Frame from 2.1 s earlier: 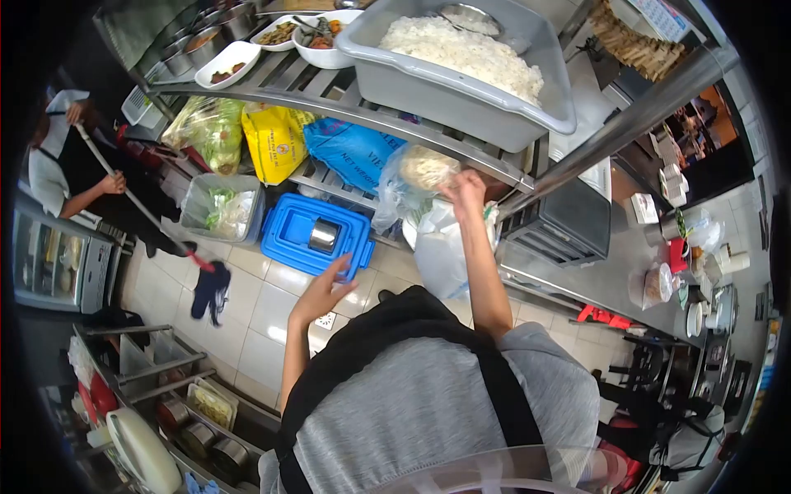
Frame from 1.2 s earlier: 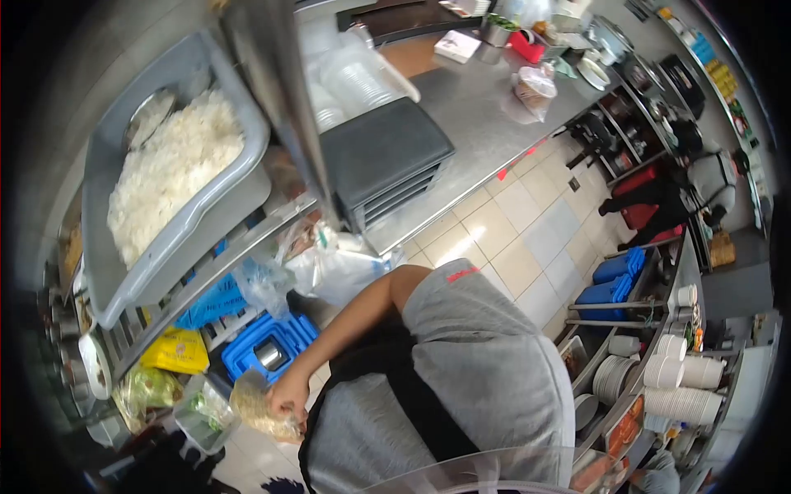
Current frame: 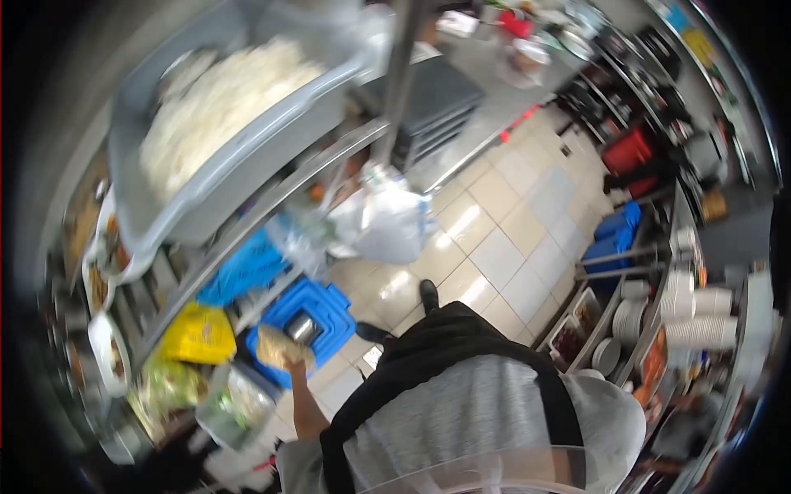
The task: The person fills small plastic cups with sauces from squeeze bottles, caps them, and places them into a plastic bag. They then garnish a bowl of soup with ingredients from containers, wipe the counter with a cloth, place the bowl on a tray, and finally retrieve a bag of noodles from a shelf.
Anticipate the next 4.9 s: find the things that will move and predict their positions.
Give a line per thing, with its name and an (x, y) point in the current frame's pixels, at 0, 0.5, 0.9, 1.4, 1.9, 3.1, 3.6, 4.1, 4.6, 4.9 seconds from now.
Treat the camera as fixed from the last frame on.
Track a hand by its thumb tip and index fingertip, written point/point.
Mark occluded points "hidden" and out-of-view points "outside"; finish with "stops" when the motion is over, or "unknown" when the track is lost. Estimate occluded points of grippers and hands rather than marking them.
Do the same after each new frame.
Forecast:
clear bag of noodles: (282, 350) (308, 348) hidden hidden hidden hidden hidden hidden hidden hidden
left hand: (304, 358)/(295, 347) (415, 273)/(412, 280) (617, 223)/(613, 224) (640, 150)/(640, 167) (613, 102)/(614, 108) (562, 44)/(561, 45) (562, 43)/(561, 43) (568, 36)/(565, 39) (572, 21)/(569, 20) (550, 19)/(546, 18)
right hand: (493, 343)/(491, 341) (525, 303)/(527, 306) (503, 229)/(499, 224) (568, 181)/(564, 182) (589, 230)/(586, 232) (583, 41)/(581, 41) (583, 41)/(581, 41) (581, 36)/(575, 38) (562, 18)/(560, 18) (559, 20)/(557, 19)

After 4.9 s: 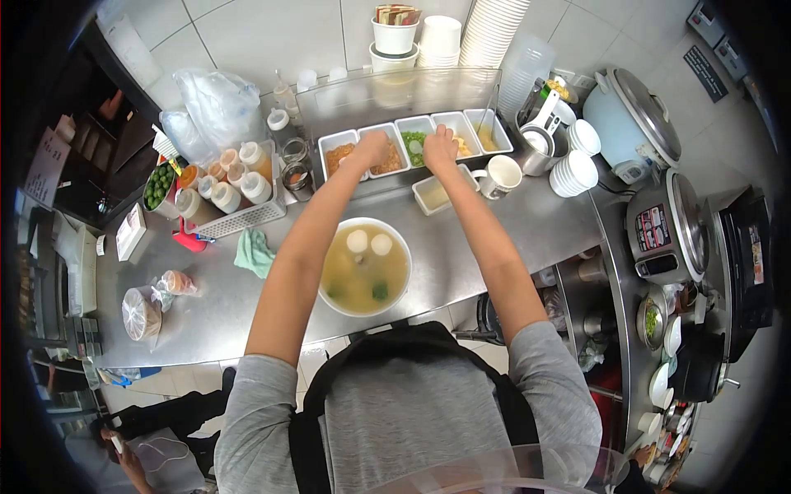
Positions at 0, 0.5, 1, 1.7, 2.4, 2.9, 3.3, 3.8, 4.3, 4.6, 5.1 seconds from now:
green cloth: (253, 252) (253, 252) (253, 252) (253, 252) (253, 252) (263, 256) (348, 327) (384, 321) (244, 297) stops
small white measuring spoon: (418, 147) (419, 151) (423, 143) (392, 211) (388, 198) (418, 145) stops
left hand: (385, 152)/(381, 146) (389, 155)/(388, 152) (386, 146)/(386, 141) (358, 209)/(363, 202) (353, 261)/(351, 254) (267, 262)/(260, 252) (348, 330)/(333, 325) (365, 337)/(372, 322) (252, 308)/(233, 298) (320, 298)/(312, 281) (317, 290)/(310, 276)
right hand: (431, 147)/(432, 145) (424, 152)/(423, 152) (437, 143)/(433, 140) (410, 212)/(403, 211) (405, 204)/(399, 200) (415, 148)/(418, 136) (448, 198)/(445, 190) (454, 225)/(450, 218) (435, 236)/(427, 232) (399, 235)/(390, 229) (414, 246)/(406, 238)

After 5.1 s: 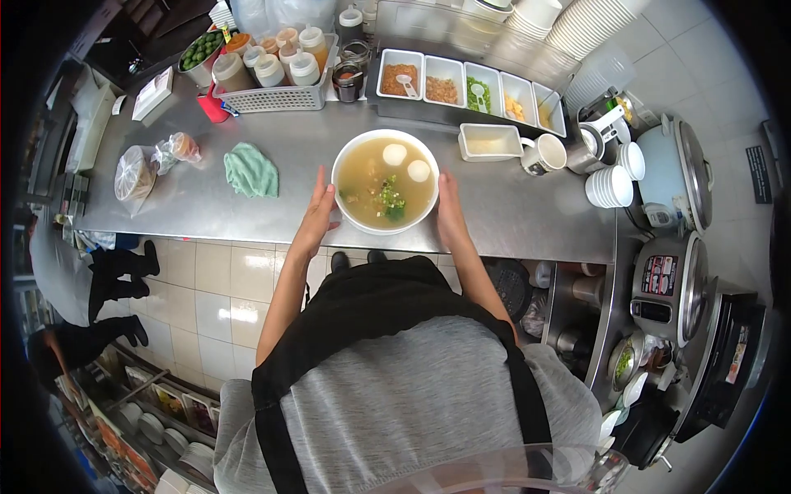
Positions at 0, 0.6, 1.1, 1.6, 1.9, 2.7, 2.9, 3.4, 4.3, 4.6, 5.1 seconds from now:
white bowl of soup with underplate: (384, 182) (386, 179) (386, 183) (368, 186) (324, 190) (151, 188) (135, 169) (114, 115) (161, 43) (174, 42) (164, 40)
left hand: (331, 184)/(327, 171) (325, 196)/(341, 198) (330, 191)/(343, 194) (311, 201)/(326, 204) (262, 210)/(284, 212) (103, 208)/(136, 202) (95, 189)/(122, 186) (85, 129)/(109, 129) (139, 45)/(154, 51) (151, 44)/(166, 52) (129, 55)/(135, 54)
right hand: (444, 180)/(437, 171) (466, 165)/(448, 163) (433, 151)/(427, 143) (413, 149)/(404, 142) (363, 142)/(354, 140) (171, 140)/(170, 145) (151, 124)/(152, 130) (127, 81)/(129, 83) (179, 21)/(185, 21) (191, 22)/(198, 22) (119, 44)/(125, 42)

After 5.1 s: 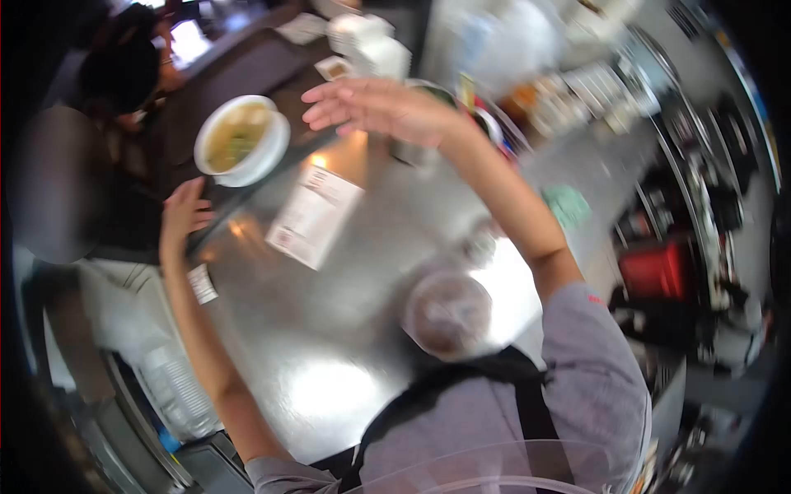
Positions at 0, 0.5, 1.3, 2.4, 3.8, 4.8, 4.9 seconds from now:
green cloth: (565, 205) (569, 206) (604, 155) (548, 219) stops
left hand: (196, 182)/(198, 180) (497, 383)/(484, 328) (605, 289)/(601, 272) unknown
right hand: (343, 90)/(312, 99) (550, 210)/(553, 198) (598, 170)/(600, 157) (530, 362)/(523, 362) outside (358, 431)/(346, 426) (362, 421)/(350, 414)

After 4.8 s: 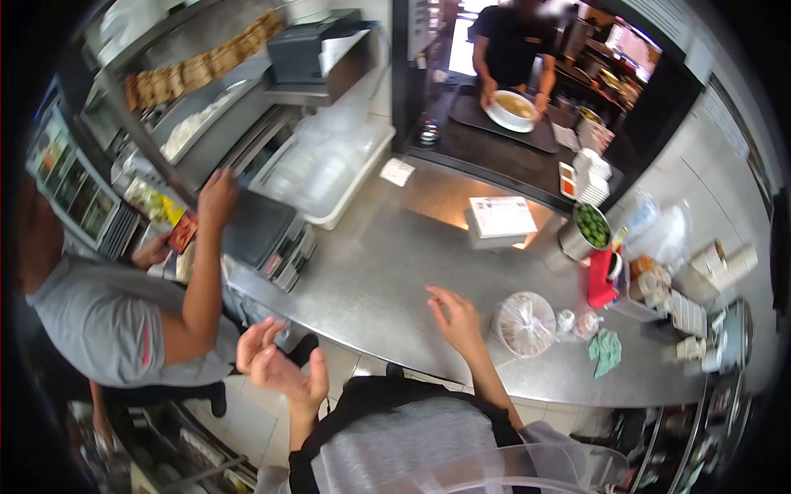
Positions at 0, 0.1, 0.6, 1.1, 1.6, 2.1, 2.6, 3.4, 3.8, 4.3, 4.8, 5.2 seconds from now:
left hand: (312, 346)/(266, 346) (320, 331)/(275, 324) (345, 309)/(316, 292) (325, 348)/(299, 335) (225, 433)/(199, 433) (202, 490)/(197, 481) (159, 433)/(157, 418) (103, 385)/(101, 377) (98, 333)/(98, 323) (107, 291)/(110, 282) (118, 267)/(123, 258) (128, 272)/(134, 265)
right hand: (434, 302)/(434, 289) (441, 302)/(442, 289) (423, 311)/(425, 297) (380, 322)/(374, 307) (277, 396)/(271, 387) outside/(236, 491) (185, 457)/(180, 452) (100, 292)/(101, 277) (128, 262)/(133, 253) (180, 226)/(190, 222) (233, 199)/(241, 192) (249, 191)/(259, 185)

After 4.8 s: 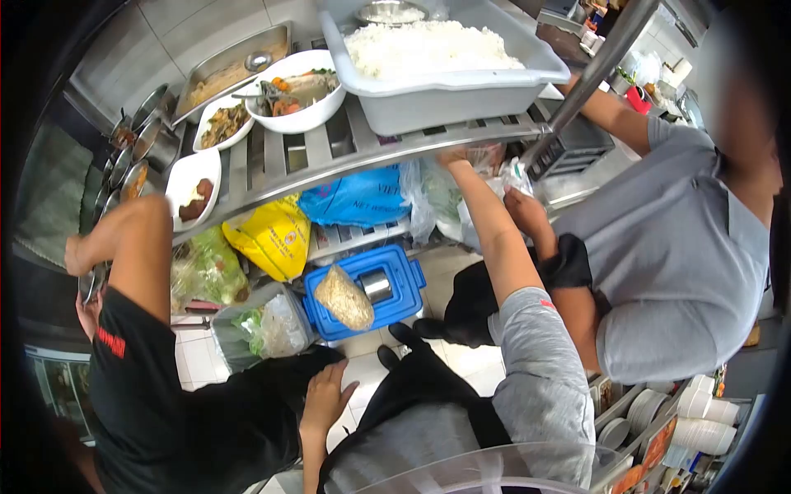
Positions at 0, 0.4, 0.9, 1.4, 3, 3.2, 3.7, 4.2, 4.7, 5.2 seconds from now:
left hand: (357, 385)/(346, 363) (373, 370)/(363, 352) (372, 363)/(361, 344) (378, 361)/(369, 350) (140, 129)/(149, 121) (150, 137)/(147, 108) (398, 414)/(390, 409) (383, 395)/(378, 392) (391, 287)/(393, 278) (375, 160)/(394, 155)
right hand: (437, 143)/(438, 131) (464, 120)/(464, 112) (467, 132)/(465, 124) (454, 127)/(450, 118) (446, 142)/(451, 128) (451, 142)/(456, 130) (515, 208)/(518, 198) (543, 215)/(539, 211) (443, 124)/(434, 119) (442, 134)/(431, 131)

